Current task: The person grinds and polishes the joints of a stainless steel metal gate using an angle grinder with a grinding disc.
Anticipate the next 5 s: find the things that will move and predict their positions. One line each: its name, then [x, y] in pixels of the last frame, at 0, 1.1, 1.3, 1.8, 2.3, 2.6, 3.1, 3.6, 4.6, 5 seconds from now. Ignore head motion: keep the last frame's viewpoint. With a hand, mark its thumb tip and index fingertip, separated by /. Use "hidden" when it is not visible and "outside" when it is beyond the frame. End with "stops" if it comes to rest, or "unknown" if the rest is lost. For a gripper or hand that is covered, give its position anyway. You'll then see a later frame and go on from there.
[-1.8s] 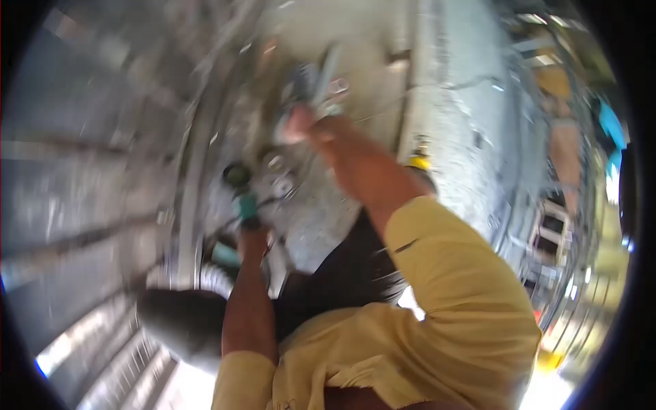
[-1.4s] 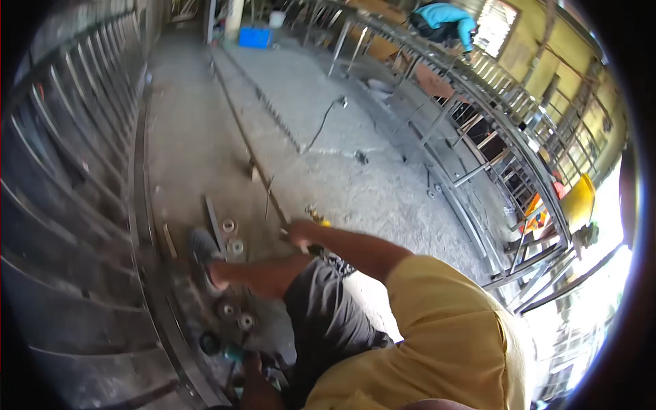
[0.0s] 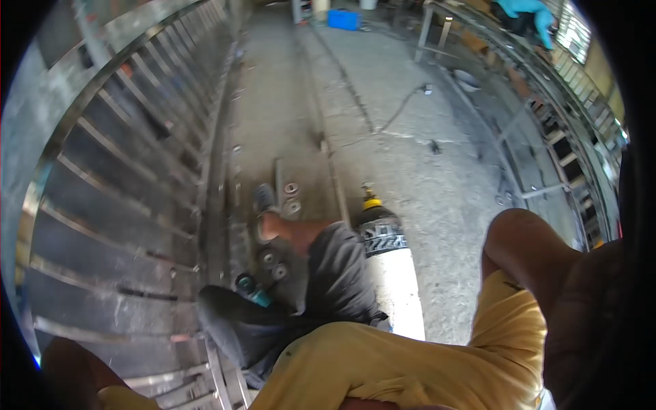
white and black gas cylinder: [394, 277] [394, 277] [394, 277] [394, 277] [394, 277] [394, 277] [394, 277] [394, 277] [409, 283] [451, 271]
right hand: [488, 399]/[535, 366] [234, 184]/[232, 166] [217, 248]/[210, 234] [183, 299]/[168, 286] [289, 231]/[247, 203] [289, 195]/[276, 182] [220, 287]/[203, 277] [360, 220]/[358, 206] [432, 276]/[446, 280] [437, 285]/[456, 286]

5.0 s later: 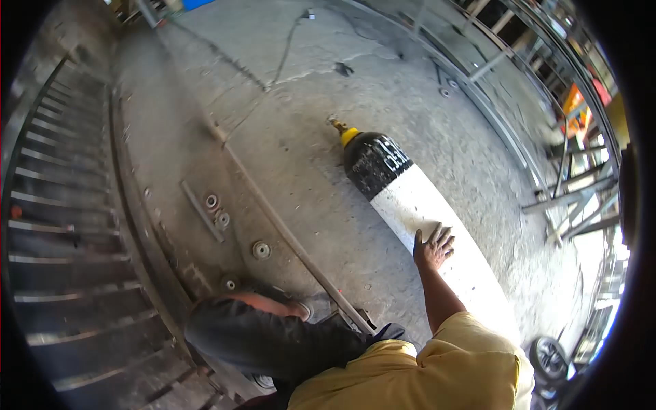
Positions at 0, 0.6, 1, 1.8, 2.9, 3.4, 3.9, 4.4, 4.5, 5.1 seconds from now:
teal angle grinder with green disc: [234, 332] [234, 332] [234, 332] [234, 332] [234, 332] [234, 332] [239, 321] [221, 330] [206, 330] [132, 387]
white and black gas cylinder: [430, 225] [445, 215] stops
left hand: [266, 352]/[259, 349] [273, 365]/[269, 362] [289, 383]/[288, 382] [343, 382]/[346, 381] outside [255, 346]/[255, 343] [251, 318]/[256, 317] [235, 325]/[242, 320] [223, 331]/[227, 323] [155, 401]/[153, 379]
right hand: [419, 232]/[442, 222] [351, 220]/[360, 207] [309, 306]/[306, 295] [148, 343]/[147, 335] outside [152, 348]/[145, 329] [156, 378]/[148, 363] [158, 366]/[151, 349] [145, 349]/[141, 331] [114, 374]/[121, 379]

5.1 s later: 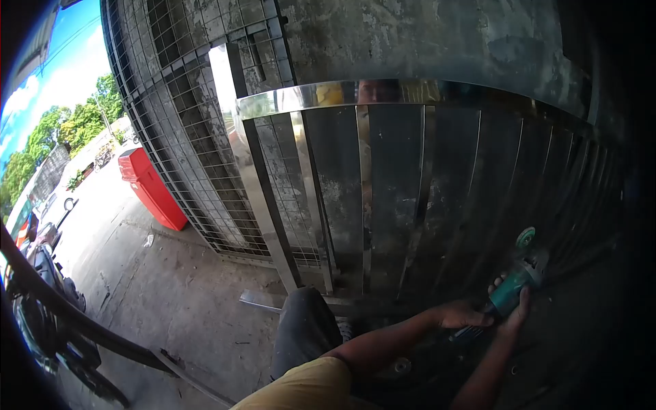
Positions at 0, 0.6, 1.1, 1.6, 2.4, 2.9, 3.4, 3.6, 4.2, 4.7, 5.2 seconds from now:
teal angle grinder with green disc: [506, 291] [506, 300] [531, 307] [530, 296] [436, 335] [417, 330] [443, 320] [461, 311] [459, 299] [355, 262] [327, 240]
green polishing compound bar: [384, 347] [384, 347] [384, 347] [383, 349] [399, 321] [394, 316] [398, 312] hidden hidden hidden [316, 312]
left hand: [491, 320]/[490, 311] [467, 297]/[457, 311] [383, 350]/[373, 342] [380, 355]/[388, 345] [396, 292]/[407, 305] [399, 290]/[400, 298] [404, 331]/[413, 318] [420, 351]/[433, 339] [424, 344]/[435, 326] [369, 278]/[381, 268] [343, 256]/[353, 238]
right hand: [528, 286]/[512, 272] [515, 281]/[526, 276] [547, 288]/[543, 290] [547, 279]/[544, 277] [433, 322]/[458, 306] [410, 317]/[439, 304] [446, 306]/[452, 299] [469, 296]/[464, 298] [459, 290]/[473, 274] [346, 280]/[369, 244] [328, 255]/[331, 220]

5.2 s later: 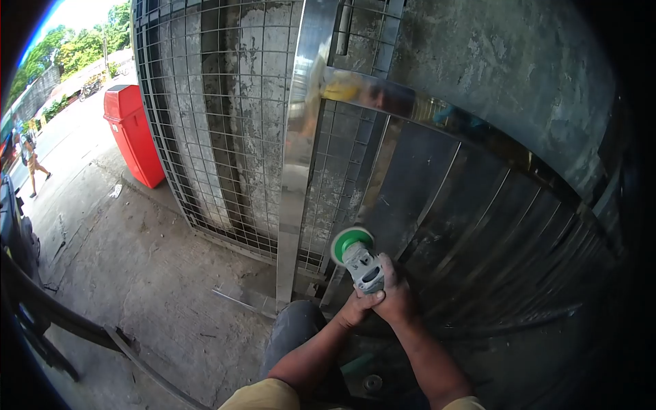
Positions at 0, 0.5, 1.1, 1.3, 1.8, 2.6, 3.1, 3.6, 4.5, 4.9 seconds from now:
teal angle grinder with green disc: [365, 272] [345, 264] [374, 227] [361, 250] [390, 218] [401, 186] [394, 165] [416, 170] [376, 242] [373, 255]
left hand: [380, 294]/[386, 272] [364, 289]/[374, 265] [394, 255]/[404, 228] [382, 272]/[390, 246] [409, 246]/[419, 224] [425, 220]/[435, 189] [415, 201]/[428, 175] [438, 203]/[449, 177] [396, 272]/[407, 239] [392, 285]/[402, 250]
right hand: [361, 288]/[382, 255] [359, 278]/[361, 247] [385, 250]/[395, 206] [376, 266]/[380, 226] [389, 241]/[411, 196] [413, 215]/[425, 163] [410, 197]/[417, 141] [423, 199]/[439, 142] [391, 258]/[393, 224] [389, 269]/[390, 239]

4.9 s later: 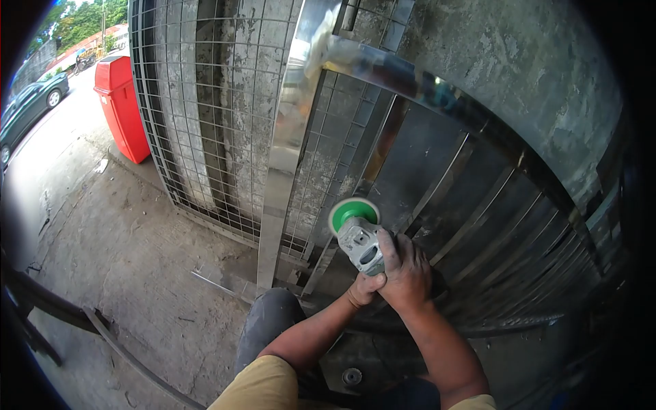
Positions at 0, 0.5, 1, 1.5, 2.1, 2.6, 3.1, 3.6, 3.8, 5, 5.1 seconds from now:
teal angle grinder with green disc: [363, 246] [347, 268] [333, 289] [330, 286] [324, 280] [333, 275] [347, 286] [336, 312] [322, 313] [312, 309] [310, 307]
left hand: [382, 279]/[393, 243] [364, 294]/[378, 271] [348, 310]/[360, 296] [346, 307]/[358, 289] [342, 302]/[355, 283] [350, 299]/[360, 279] [353, 313]/[368, 293] [352, 325]/[351, 323] [343, 322]/[338, 322] [328, 311]/[304, 303] [327, 308]/[301, 301]
right hand: [380, 262]/[384, 230] [357, 284]/[365, 254] [341, 303]/[348, 275] [343, 296]/[344, 268] [337, 293]/[341, 265] [347, 286]/[351, 260] [352, 317]/[369, 277] [339, 343]/[352, 319] [331, 346]/[347, 320] [321, 345]/[330, 316] [321, 343]/[329, 315]

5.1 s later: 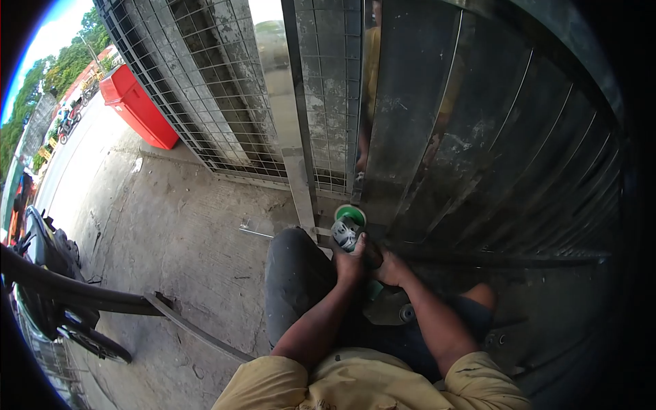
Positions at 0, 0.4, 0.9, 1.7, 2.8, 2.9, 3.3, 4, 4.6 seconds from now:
teal angle grinder with green disc: [352, 237] [361, 234] [360, 225] [366, 216] [371, 201] [376, 192] [377, 187] [357, 192] [363, 197]
left hand: [367, 234]/[341, 232] [380, 238]/[345, 227] [378, 233]/[334, 224] [388, 226]/[333, 212] [388, 216]/[333, 192] [391, 210]/[333, 182] [394, 204]/[333, 175] [386, 201]/[321, 180] [390, 201]/[322, 181]
right hand: [367, 275]/[374, 244] [377, 274]/[383, 238] [376, 271]/[382, 237] [378, 268]/[387, 232] [377, 257]/[391, 212] [381, 250]/[394, 206] [378, 252]/[396, 202] [371, 250]/[382, 212] [375, 249]/[388, 208]

